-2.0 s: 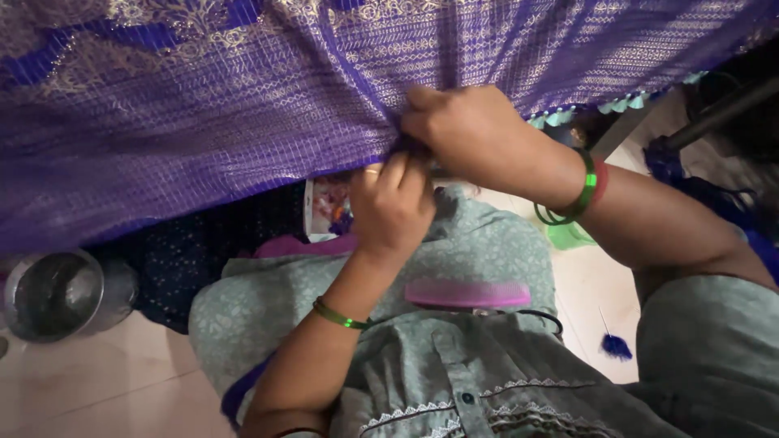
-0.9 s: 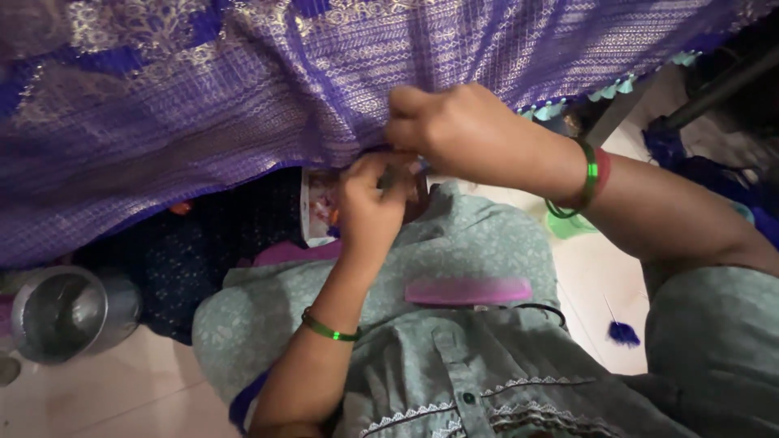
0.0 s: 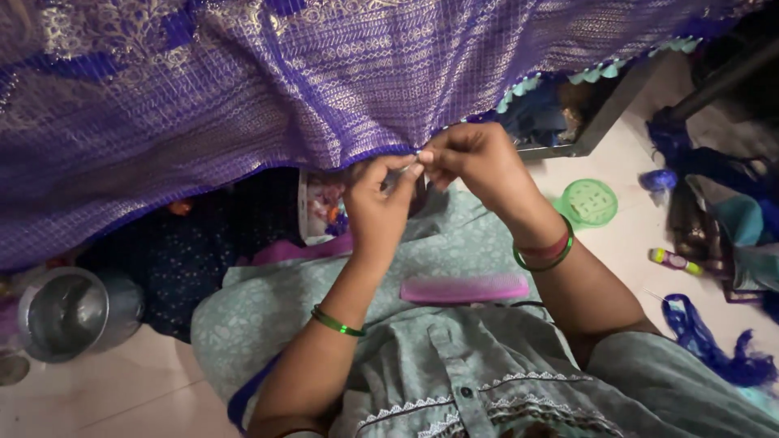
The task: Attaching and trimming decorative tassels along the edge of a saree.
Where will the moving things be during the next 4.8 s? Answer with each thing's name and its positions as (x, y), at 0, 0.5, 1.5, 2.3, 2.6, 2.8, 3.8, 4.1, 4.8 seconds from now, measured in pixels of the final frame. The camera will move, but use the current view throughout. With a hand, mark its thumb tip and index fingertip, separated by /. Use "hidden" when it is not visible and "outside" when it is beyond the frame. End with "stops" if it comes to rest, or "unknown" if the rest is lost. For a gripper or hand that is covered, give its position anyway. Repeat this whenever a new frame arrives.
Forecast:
purple saree with gold pattern: (359, 75) (343, 104) (355, 80) (345, 84) (349, 84) (356, 93) (356, 95) (361, 89) (368, 72)
turquoise thread bundle: (394, 180) (418, 187) hidden hidden hidden hidden (429, 201) (425, 182) hidden
left hand: (416, 167)/(410, 161) (407, 146)/(410, 161) (425, 176)/(424, 169) (412, 176)/(407, 169) (418, 174)/(417, 172) (421, 187)/(420, 181) (422, 174)/(419, 169) (420, 154)/(412, 159) (434, 174)/(438, 165)
right hand: (428, 153)/(426, 158) (430, 152)/(434, 159) (446, 174)/(442, 171) (425, 169)/(414, 154) (436, 172)/(433, 162) (443, 142)/(440, 143) (453, 168)/(447, 161) (469, 168)/(442, 162) (463, 168)/(455, 157)

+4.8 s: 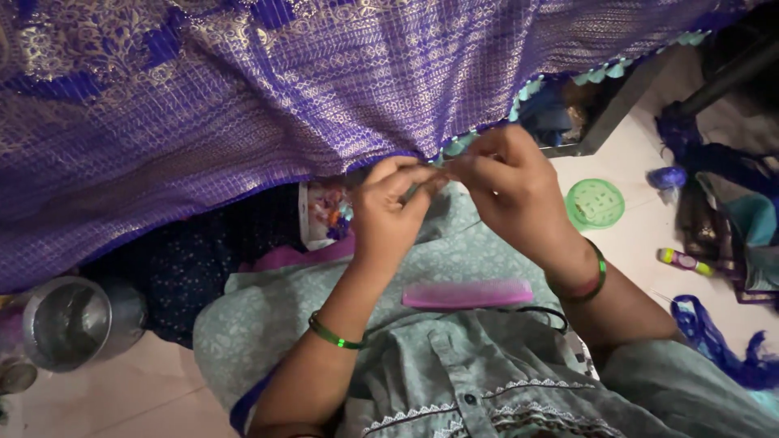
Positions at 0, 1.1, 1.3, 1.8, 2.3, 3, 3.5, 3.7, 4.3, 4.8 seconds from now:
purple saree with gold pattern: (363, 79) (348, 76) (346, 88) (339, 100) (339, 95) (343, 84) (341, 84) (340, 79) stops
left hand: (432, 180)/(435, 170) (426, 185)/(420, 180) (430, 188)/(425, 184) (425, 185)/(418, 183) (396, 168)/(398, 171) (415, 196)/(415, 196) (415, 194)/(412, 192) (416, 192)/(412, 190) (412, 177)/(404, 177) (409, 157)/(406, 158)
right hand: (460, 174)/(452, 164) (444, 184)/(435, 176) (467, 166)/(469, 159) (459, 177)/(455, 173) (451, 168)/(459, 168) (542, 320)/(552, 305) unknown

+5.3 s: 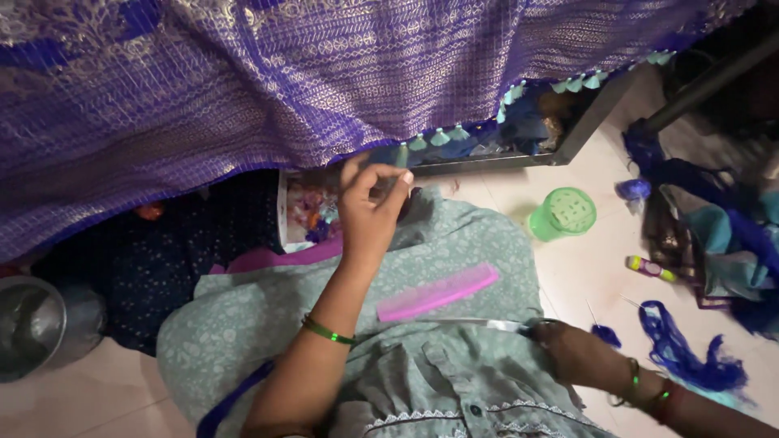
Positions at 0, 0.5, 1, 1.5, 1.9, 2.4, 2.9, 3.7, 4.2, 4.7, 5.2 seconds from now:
purple saree with gold pattern: (341, 75) (331, 90) (289, 126) (287, 124) (283, 121) (282, 113) (280, 114) (313, 46) (313, 46) (313, 46) (347, 47)
black-handled scissors: (511, 326) (544, 286) (483, 222) (471, 205) (491, 194) (481, 160) (454, 152) (436, 304) (462, 301) stops
turquoise thread bundle: hidden hidden (349, 226) (347, 218) (332, 197) (350, 190) (349, 199) (331, 281) (338, 286) (388, 260) (467, 219)
left hand: (406, 176)/(399, 174) (394, 172)/(387, 174) (377, 171)/(371, 176) (373, 169)/(368, 174) (368, 133)/(369, 124) (383, 142)/(393, 140) (387, 147)/(392, 146) (363, 303)/(376, 303) (324, 316)/(339, 315) (383, 171)/(372, 146) (417, 144)/(416, 140)
right hand: (548, 355)/(529, 337) (559, 313)/(552, 306) (535, 267)/(538, 256) (525, 251)/(531, 240) (541, 234)/(544, 221) (536, 199)/(538, 158) (523, 186)/(526, 146) (510, 317)/(490, 306) (369, 259)/(366, 256) (547, 149)/(543, 137) (471, 251)/(442, 222)

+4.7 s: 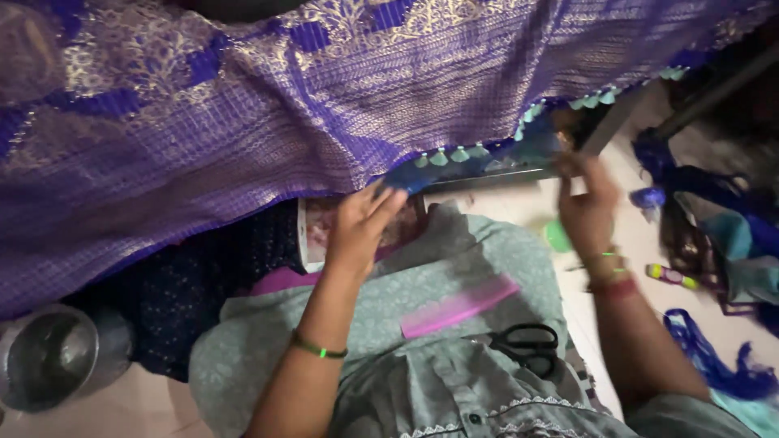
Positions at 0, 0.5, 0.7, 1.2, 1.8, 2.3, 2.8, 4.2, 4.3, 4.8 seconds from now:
purple saree with gold pattern: (359, 95) (364, 97) (363, 97) (356, 96) (338, 107) (330, 111) (351, 107) (343, 108) (337, 111) (352, 116)
black-handled scissors: (493, 341) (493, 341) (493, 341) (493, 341) (493, 341) (493, 341) (477, 326) (545, 197) (542, 197) (557, 199)
turquoise thread bundle: (428, 292) (502, 263) stops
left hand: (397, 200)/(385, 174) (430, 174)/(429, 170) (425, 167)/(427, 166) (405, 162)/(412, 162) (395, 152)/(407, 153) (395, 162)/(397, 154) (408, 138)/(427, 144) (397, 167)/(393, 157) (401, 151)/(411, 149) (373, 182)/(395, 167)
right hand: (558, 172)/(554, 160) (486, 273)/(455, 245) (474, 275)/(455, 246) (477, 268)/(465, 244) (461, 208)/(455, 186) (434, 176)/(430, 178) (501, 347)/(486, 329) (533, 244)/(546, 234) (530, 243)/(548, 234) (538, 244)/(555, 236)

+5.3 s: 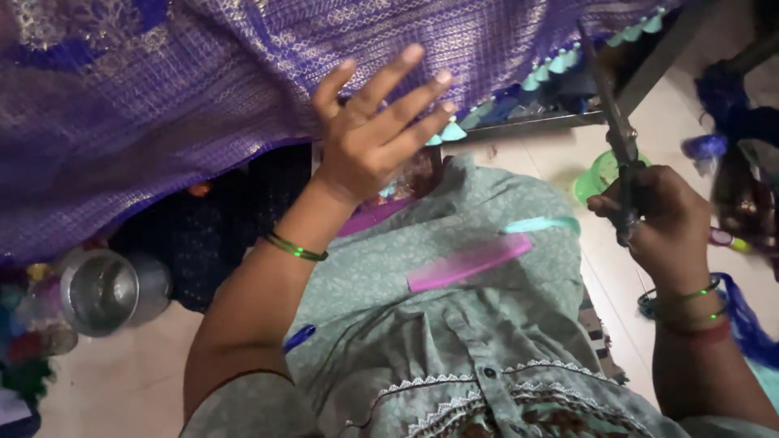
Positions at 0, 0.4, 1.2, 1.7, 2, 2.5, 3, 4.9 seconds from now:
purple saree with gold pattern: (359, 58) (321, 26) (321, 37) (317, 39) (313, 36) (319, 38) (311, 33) (307, 47)
black-handled scissors: (621, 144) (652, 121) (603, 97) (631, 87) (624, 98) (640, 95) (622, 96) (666, 86)
left hand: (425, 125)/(449, 113) (458, 72)/(463, 44) (463, 76)/(474, 56) (468, 78)/(474, 67) (463, 82)/(470, 67) (464, 82)/(471, 66) (439, 61)/(448, 49) (441, 82)/(451, 53)
right hand: (598, 205)/(621, 194) (621, 199)/(651, 172) (621, 194)/(656, 133) (631, 176)/(670, 148) (643, 194)/(688, 151) (642, 187)/(669, 149) (631, 194)/(670, 152) (653, 179)/(687, 146)

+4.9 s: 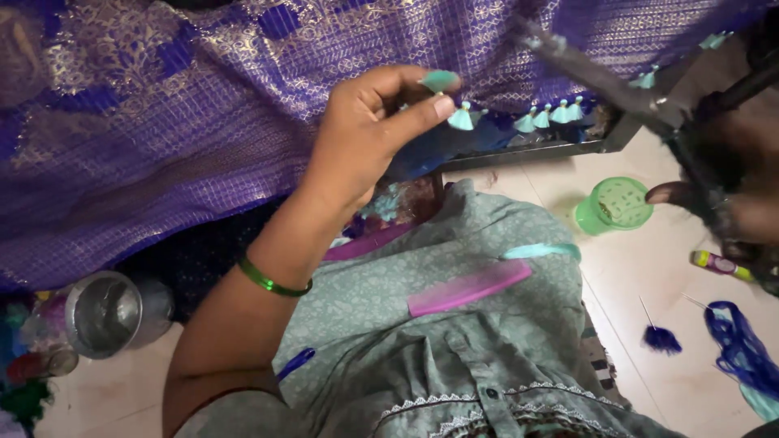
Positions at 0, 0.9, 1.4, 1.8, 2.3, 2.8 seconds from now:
purple saree with gold pattern: (323, 79) (317, 87) (310, 85) (300, 82) (312, 89) (322, 89)
black-handled scissors: (657, 112) (589, 114) (624, 91) (614, 94) (582, 121) (587, 130)
left hand: (444, 109)/(453, 83) (442, 106)/(444, 94) (431, 115)/(432, 68) (417, 92)/(424, 79) (444, 111)/(448, 98) (446, 117)/(450, 102)
right hand: (652, 198)/(684, 167) (614, 195)/(647, 138) (627, 184)/(650, 134) (637, 187)/(673, 120) (617, 205)/(655, 166) (614, 214)/(645, 179)

